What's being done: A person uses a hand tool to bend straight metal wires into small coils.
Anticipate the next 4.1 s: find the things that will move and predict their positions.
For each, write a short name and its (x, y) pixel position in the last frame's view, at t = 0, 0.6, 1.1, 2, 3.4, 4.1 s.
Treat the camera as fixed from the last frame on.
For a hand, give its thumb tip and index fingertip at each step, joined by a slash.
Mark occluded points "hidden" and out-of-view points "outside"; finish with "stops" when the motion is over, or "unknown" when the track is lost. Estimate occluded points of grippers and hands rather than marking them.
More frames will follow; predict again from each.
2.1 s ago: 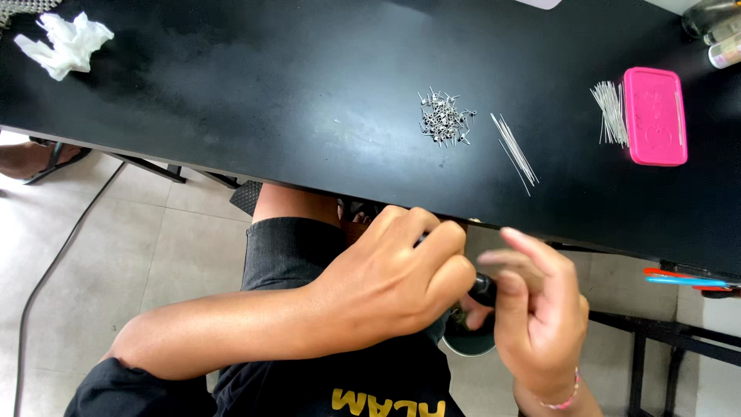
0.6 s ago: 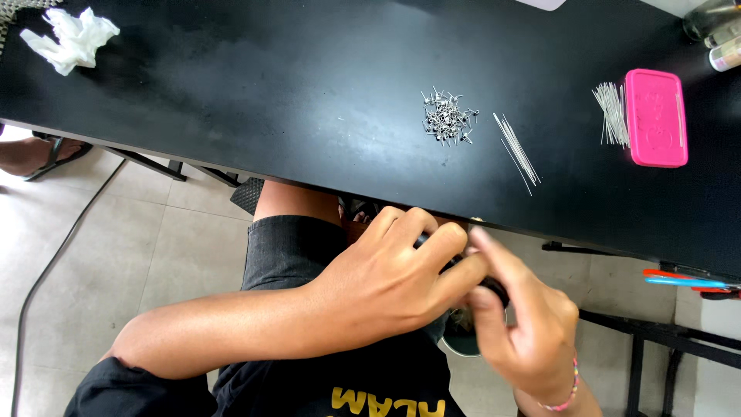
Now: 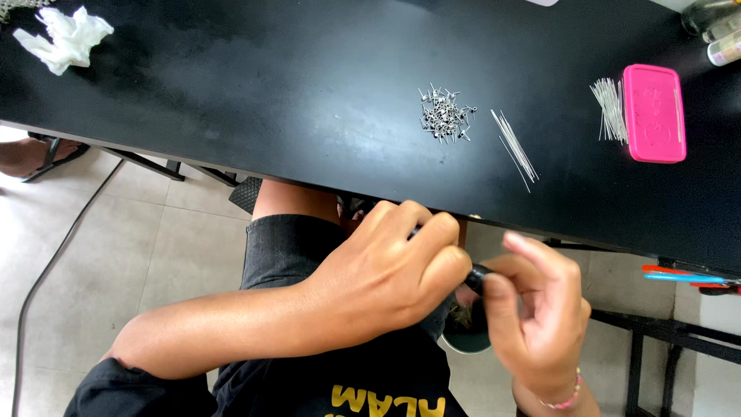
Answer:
black-handled mandrel tool with metal rod: (415, 234) (429, 238) (439, 241) (450, 123) (459, 294) (456, 267)
short black winding tool: (479, 279) (496, 287) (571, 237) (519, 237) (534, 330) (526, 281)
thin metal wire: hidden hidden hidden (472, 196) (483, 311) (495, 235)
left hand: (466, 254)/(436, 267) (467, 259)/(484, 251) (447, 256)/(454, 214) (472, 171)/(482, 135) (460, 305)/(490, 291) (474, 283)/(488, 257)
right hand: (487, 279)/(512, 249) (516, 261)/(469, 218) (587, 240)/(578, 218) (494, 205)/(490, 221) (515, 326)/(513, 328) (518, 296)/(541, 268)

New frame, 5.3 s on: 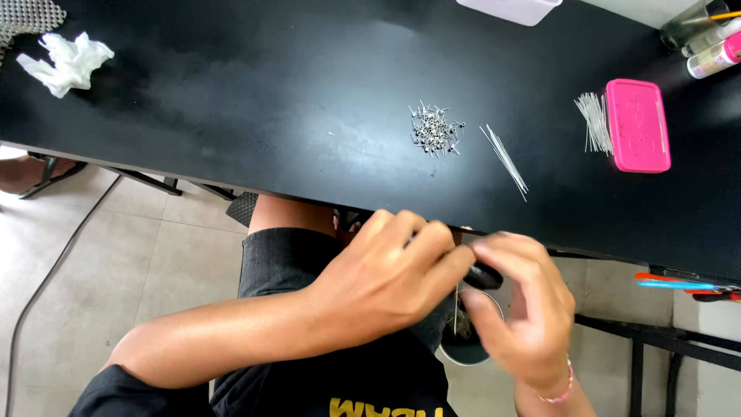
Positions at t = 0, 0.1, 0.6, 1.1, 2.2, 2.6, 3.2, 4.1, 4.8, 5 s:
black-handled mandrel tool with metal rod: (413, 239) (414, 240) (415, 246) (417, 252) (413, 254) (436, 270) (414, 252) (409, 250) (426, 275) (429, 241)
short black winding tool: (484, 276) (478, 279) (472, 281) (488, 298) (487, 301) (482, 296) (479, 307) (475, 299) (494, 299) (486, 293)
left hand: (452, 252)/(455, 253) (446, 245)/(448, 255) (445, 257)/(444, 270) (445, 258)/(437, 278) (450, 263)/(441, 279) (446, 257)/(447, 270) (455, 270)/(447, 281) (456, 268)/(424, 286) (459, 331)/(473, 279) (473, 331)/(465, 283)
right hand: (488, 318)/(466, 245) (465, 283)/(481, 278) (483, 280)/(507, 253) (478, 291)/(478, 267) (476, 320)/(472, 260) (493, 324)/(473, 252) (505, 280)/(475, 252) (502, 278)/(503, 243) (519, 253)/(448, 234) (501, 281)/(473, 239)

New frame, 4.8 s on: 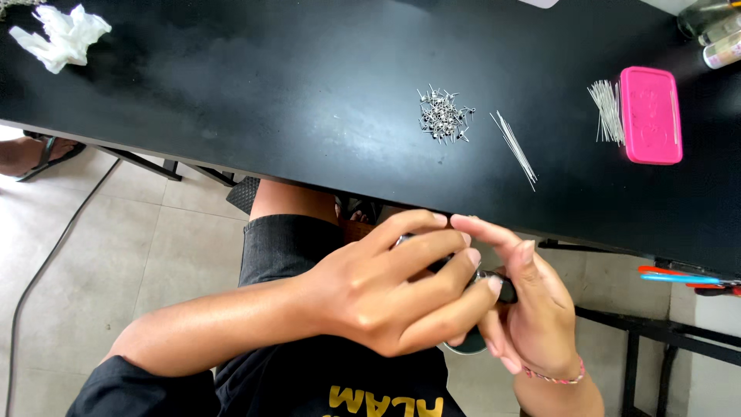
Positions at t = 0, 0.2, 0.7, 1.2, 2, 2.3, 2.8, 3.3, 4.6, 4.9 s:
black-handled mandrel tool with metal rod: (438, 263) (441, 228) (446, 164) (450, 121) (463, 294) (466, 295) (470, 282) (456, 260) hidden hidden
short black winding tool: (502, 288) (494, 283) (542, 175) (521, 212) hidden hidden hidden (525, 274) (492, 266) (478, 265)
thin metal wire: hidden hidden hidden hidden (499, 309) (494, 312) (496, 271) (497, 236) (502, 243) (497, 236)
left hand: (473, 321)/(487, 268) (485, 322)/(478, 272) (430, 161)/(419, 122) (465, 162)/(470, 108) (457, 273)/(454, 271) (458, 274)/(454, 272) (468, 297)/(509, 301) (471, 278)/(484, 258) (458, 233)/(468, 235) (453, 240)/(463, 245)
right hand: (531, 242)/(456, 222) (511, 271)/(482, 227) (519, 164)/(532, 148) (511, 180)/(506, 194) (524, 313)/(531, 311) (509, 329)/(519, 323) (511, 308)/(513, 298) (543, 284)/(539, 257) (487, 268)/(499, 263) (472, 271)/(479, 277)

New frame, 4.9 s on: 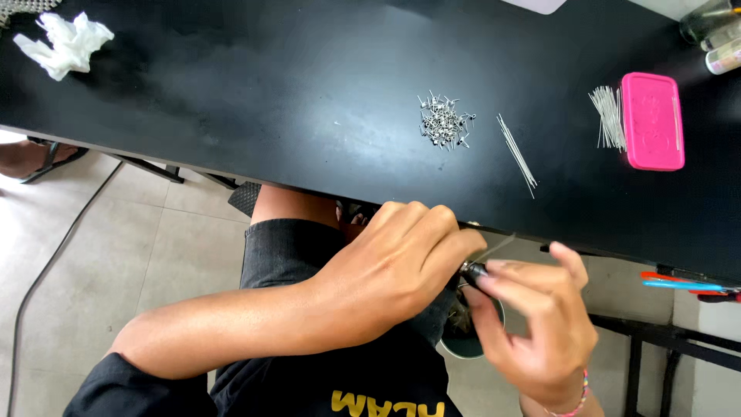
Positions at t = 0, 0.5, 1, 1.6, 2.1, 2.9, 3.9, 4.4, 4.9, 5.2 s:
black-handled mandrel tool with metal rod: hidden (429, 250) (427, 249) (425, 249) (447, 265) (424, 246) (423, 247) (426, 264) (426, 202) (435, 177)
short black winding tool: (477, 275) (487, 302) (486, 287) (488, 303) (493, 294) (495, 296) (483, 299) (503, 298) (560, 206) (545, 180)
left hand: (453, 251)/(463, 256) (483, 273)/(451, 278) (446, 254)/(456, 261) (465, 260)/(452, 279) (474, 270)/(453, 274) (451, 252)/(445, 276) (495, 290)/(441, 278) (481, 318)/(489, 298) (443, 233)/(438, 193) (446, 156)/(422, 96)
right hand: (472, 281)/(478, 287) (515, 286)/(485, 257) (474, 298)/(498, 253) (512, 293)/(483, 249) (505, 322)/(487, 231) (479, 292)/(476, 257) (509, 290)/(483, 254) (540, 264)/(468, 226) (551, 214)/(546, 186) (529, 162)/(533, 168)

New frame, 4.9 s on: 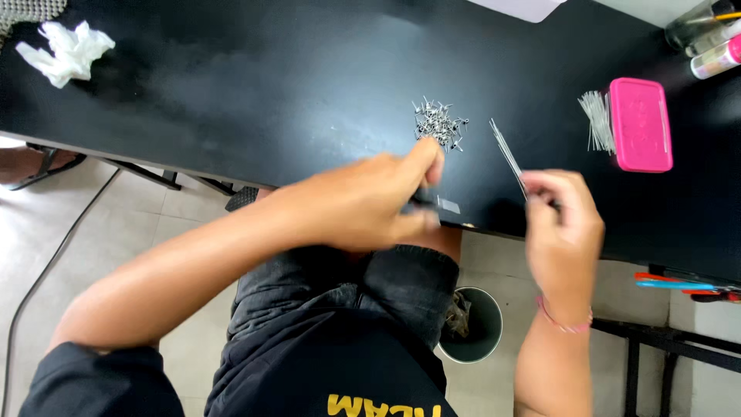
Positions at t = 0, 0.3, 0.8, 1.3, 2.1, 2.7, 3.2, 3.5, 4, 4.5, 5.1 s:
black-handled mandrel tool with metal rod: (421, 202) (430, 177) (443, 137) (464, 158) (462, 294) (468, 281) (454, 260) (453, 259) (452, 261) hidden hidden
short black winding tool: (552, 205) (538, 181) (535, 179) (540, 249) hidden hidden (517, 274) (509, 275) (483, 278) (490, 274) (488, 286)
thin metal wire: hidden hidden hidden (488, 210) (494, 311) (493, 264) (493, 230) (489, 227) (474, 268) (459, 308) hidden
left hand: (438, 232)/(433, 193) (441, 158)/(417, 100) (461, 171)/(467, 122) (469, 186)/(465, 193) (455, 275)/(456, 271) (463, 292)/(496, 298) (467, 273)/(478, 251) (463, 270)/(475, 252) (467, 273)/(459, 271) (453, 237)/(456, 255) (457, 249)/(441, 277)
right hand: (544, 213)/(539, 186) (523, 164)/(527, 169) (523, 163)/(523, 169) (501, 221)/(502, 231) (515, 320)/(520, 318) (511, 306)/(514, 304) (523, 284)/(529, 254) (505, 276)/(504, 267) (497, 244)/(505, 296) (484, 274)/(498, 270) (516, 263)/(516, 222)

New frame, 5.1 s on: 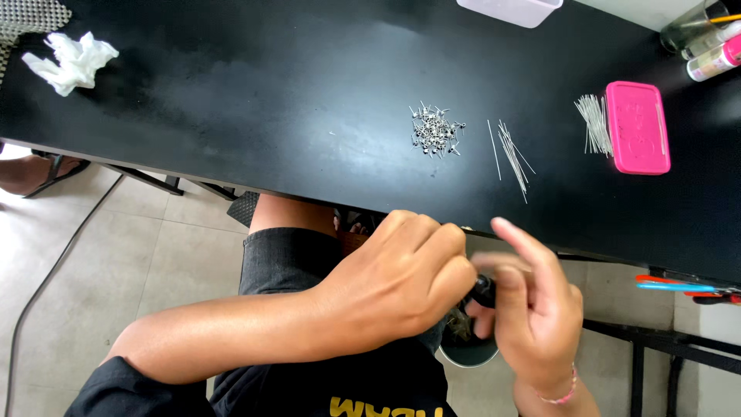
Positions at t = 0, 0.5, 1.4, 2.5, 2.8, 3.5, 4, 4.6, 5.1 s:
black-handled mandrel tool with metal rod: hidden (426, 251) (421, 252) (417, 254) (429, 267) (426, 263) (426, 274) (426, 175) (433, 139)
short black winding tool: (483, 290) (490, 292) (480, 305) (479, 304) (475, 304) (479, 302) (495, 296) (534, 185) (534, 186)
left hand: (450, 253)/(435, 281) (458, 257)/(450, 270) (464, 268)/(451, 276) (489, 305)/(446, 284) (460, 268)/(444, 274) (440, 256)/(434, 283) (465, 305)/(469, 282) (426, 199)/(424, 173) (442, 164)/(428, 147)
right hand: (510, 266)/(510, 226) (479, 288)/(474, 244) (510, 280)/(473, 258) (502, 288)/(481, 251) (487, 290)/(463, 234) (504, 280)/(480, 248) (522, 262)/(455, 234) (526, 184)/(515, 166) (527, 165)/(526, 170)

